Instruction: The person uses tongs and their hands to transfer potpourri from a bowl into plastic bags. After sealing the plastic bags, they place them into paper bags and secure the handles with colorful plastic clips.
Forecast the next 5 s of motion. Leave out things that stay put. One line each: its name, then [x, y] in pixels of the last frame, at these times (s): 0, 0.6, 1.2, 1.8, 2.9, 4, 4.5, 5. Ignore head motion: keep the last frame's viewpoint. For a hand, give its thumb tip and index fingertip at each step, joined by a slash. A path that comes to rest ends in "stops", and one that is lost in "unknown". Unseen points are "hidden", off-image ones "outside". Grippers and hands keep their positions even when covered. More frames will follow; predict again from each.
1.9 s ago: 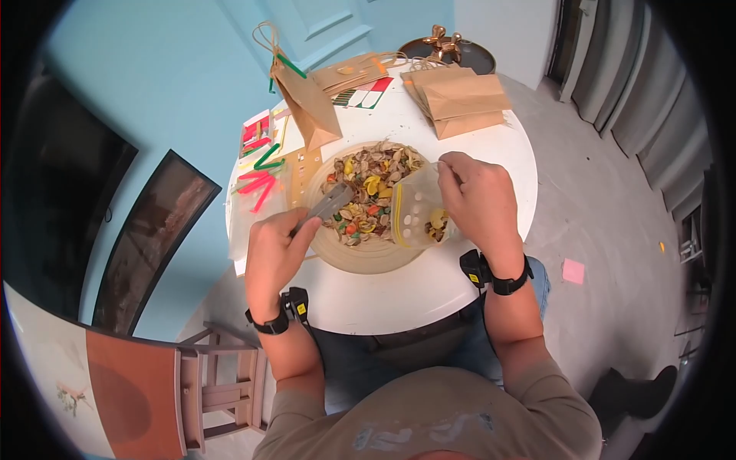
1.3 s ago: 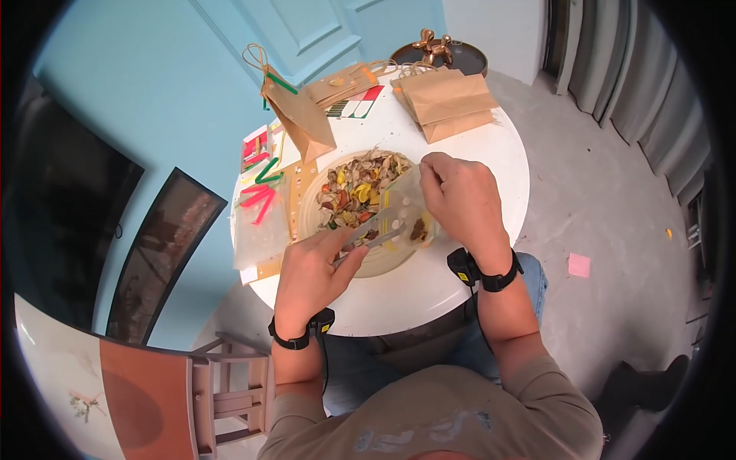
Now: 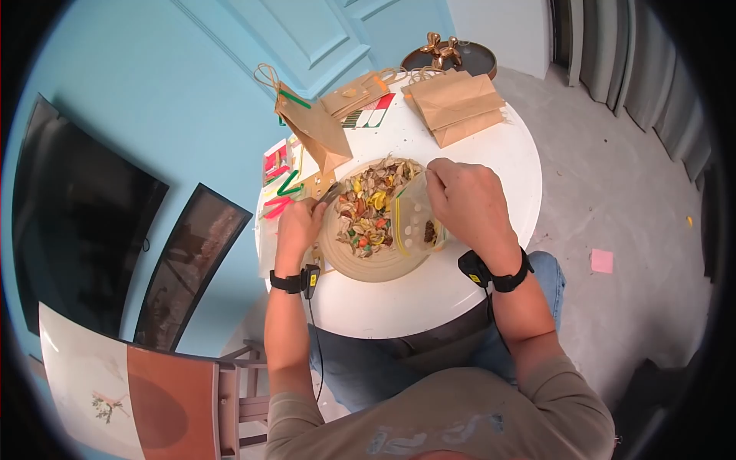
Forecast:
metal tongs: [328, 197] [362, 213] [321, 205] [337, 203] [325, 201] [328, 224] [342, 219] [333, 218]
left hand: [323, 204]/[317, 207] [349, 231]/[341, 226] [319, 217]/[307, 217] [339, 211]/[324, 215] [321, 211]/[315, 213] [325, 233]/[315, 235] [345, 227]/[331, 232] [328, 226]/[322, 228]

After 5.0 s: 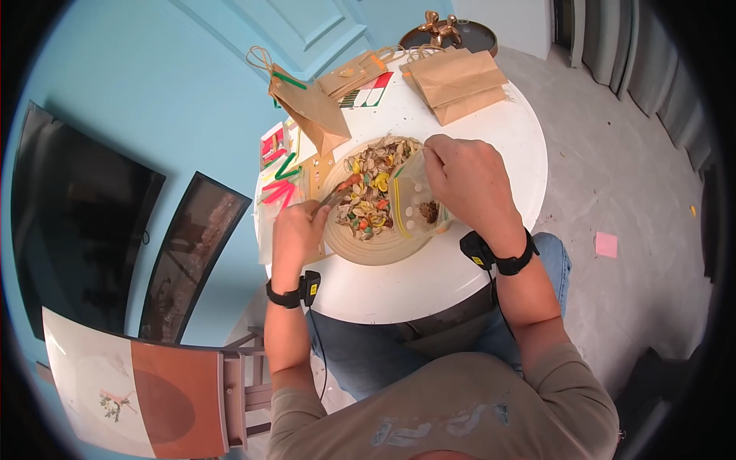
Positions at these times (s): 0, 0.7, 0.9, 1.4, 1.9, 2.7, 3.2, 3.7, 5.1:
metal tongs: [331, 200] [371, 222] [345, 202] [346, 198] [356, 198] [346, 205] [389, 220] [383, 126] [399, 158]
clear zip bag with yellow seal: [417, 198] [417, 196] [451, 174] [448, 179] [442, 185] [442, 186] [435, 189] [450, 193] [456, 189]
left hand: [326, 208]/[320, 210] [376, 228]/[361, 207] [342, 222]/[324, 203] [342, 215]/[328, 207] [361, 204]/[347, 207] [341, 212]/[333, 212] [386, 237]/[373, 219] [383, 136]/[363, 142] [399, 165]/[380, 168]
right hand: [432, 152]/[437, 158] [437, 149]/[441, 157] [474, 118]/[472, 121] [471, 130]/[470, 135] [460, 138]/[462, 143] [458, 138]/[460, 143] [453, 141]/[456, 147] [468, 140]/[467, 141] [477, 136]/[477, 136]

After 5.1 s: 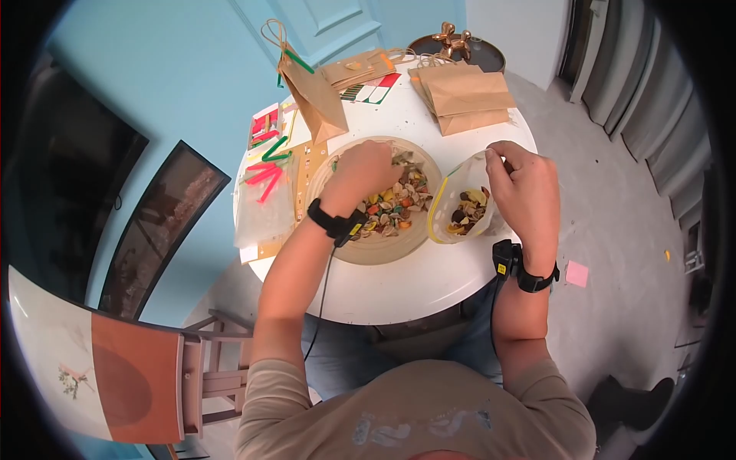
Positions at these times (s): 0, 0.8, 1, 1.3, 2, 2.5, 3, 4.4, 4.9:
metal tongs: [400, 160] [333, 215] [337, 212] [338, 213] [342, 194] [393, 218] [374, 295] [404, 221] [350, 298]
clear zip bag with yellow seal: [462, 201] [451, 205] [448, 206] [445, 206] [437, 209] stops
left hand: [399, 167]/[378, 166] [334, 225]/[320, 226] [340, 223]/[327, 223] [337, 220]/[328, 219] [332, 206]/[323, 203] [392, 233]/[382, 209] [364, 308]/[358, 291] [389, 240]/[379, 215] [343, 309]/[334, 294]
right hand: [492, 154]/[490, 153] [478, 157]/[477, 159] [474, 158]/[473, 161] [470, 160]/[469, 164] [459, 160]/[456, 167] [460, 159]/[460, 168] [464, 161]/[463, 167] stops

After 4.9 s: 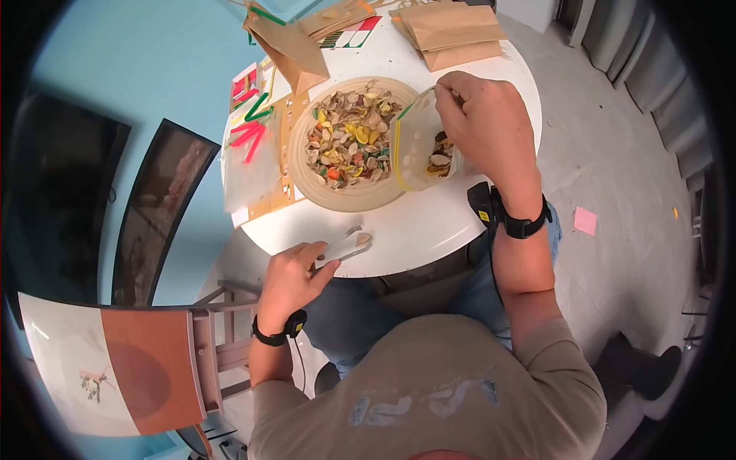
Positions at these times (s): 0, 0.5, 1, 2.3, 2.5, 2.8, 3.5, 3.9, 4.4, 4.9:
metal tongs: [340, 250] [340, 250] [371, 170] [334, 150] [321, 148] [376, 157] [341, 144] [342, 148] [329, 147] [384, 171]
beige potpourri petal: [363, 239] [360, 238] [409, 152] hidden hidden hidden hidden hidden hidden hidden
left hand: [334, 262]/[324, 247] [328, 263]/[321, 251] [353, 193]/[345, 172] [324, 161]/[315, 164] [312, 165]/[302, 161] [356, 179]/[345, 164] [343, 159]/[329, 153] [345, 156]/[334, 152] [321, 165]/[307, 154] [387, 184]/[376, 161]

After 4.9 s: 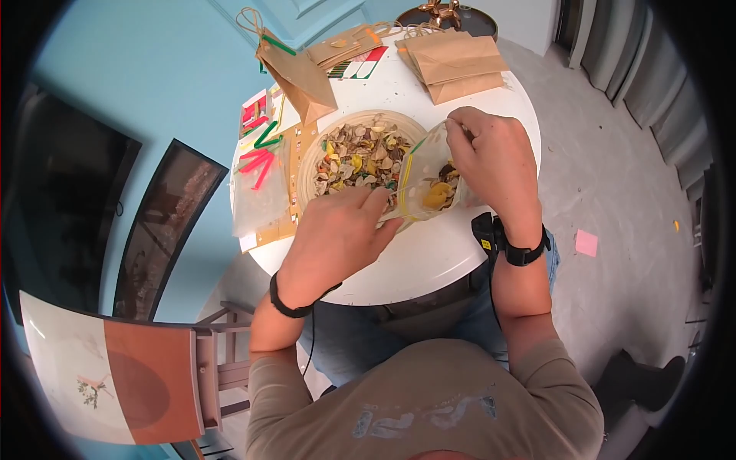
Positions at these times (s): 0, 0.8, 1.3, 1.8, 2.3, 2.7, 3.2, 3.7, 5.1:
metal tongs: [390, 207] [337, 171] [316, 163] [410, 184] [315, 165] [351, 181] [350, 175] [330, 172] [306, 191]
clear zip bag with yellow seal: [431, 175] [431, 176] [431, 177] [431, 176] [442, 157] [432, 165] [434, 166] [430, 168] [418, 172]
left hand: [392, 220]/[382, 198] [332, 178]/[324, 178] [310, 173]/[304, 178] [393, 207]/[381, 184] [315, 183]/[302, 179] [351, 186]/[334, 186] [350, 181]/[337, 186] [325, 183]/[316, 181] [308, 201]/[295, 209]
right hand: [455, 123]/[456, 128] [453, 125]/[453, 131] [453, 125]/[452, 132] [455, 125]/[455, 131] [475, 109]/[476, 115] [455, 112]/[455, 116] [459, 115]/[460, 121] [454, 116]/[456, 123] [437, 122]/[438, 122]

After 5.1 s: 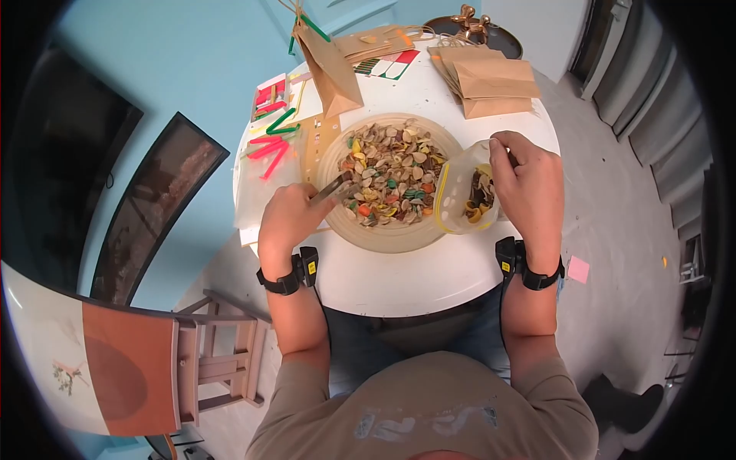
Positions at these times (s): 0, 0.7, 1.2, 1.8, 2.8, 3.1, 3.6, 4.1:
metal tongs: [330, 190] [336, 190] [347, 182] [440, 189] [343, 158] [338, 151] [361, 158] [365, 163]
clear zip bag with yellow seal: [468, 190] [473, 189] [475, 189] [472, 191] [496, 176] stops
left hand: [332, 201]/[314, 208] [335, 199]/[321, 205] [339, 190]/[326, 196] [419, 204]/[407, 193] [344, 169]/[323, 170] [331, 158]/[315, 173] [355, 160]/[340, 174] [354, 166]/[344, 174]
right hand: [496, 143]/[494, 142] [502, 144]/[500, 144] [505, 145]/[501, 146] [500, 143]/[496, 150] [527, 132]/[522, 133] [521, 132]/[516, 132] stops

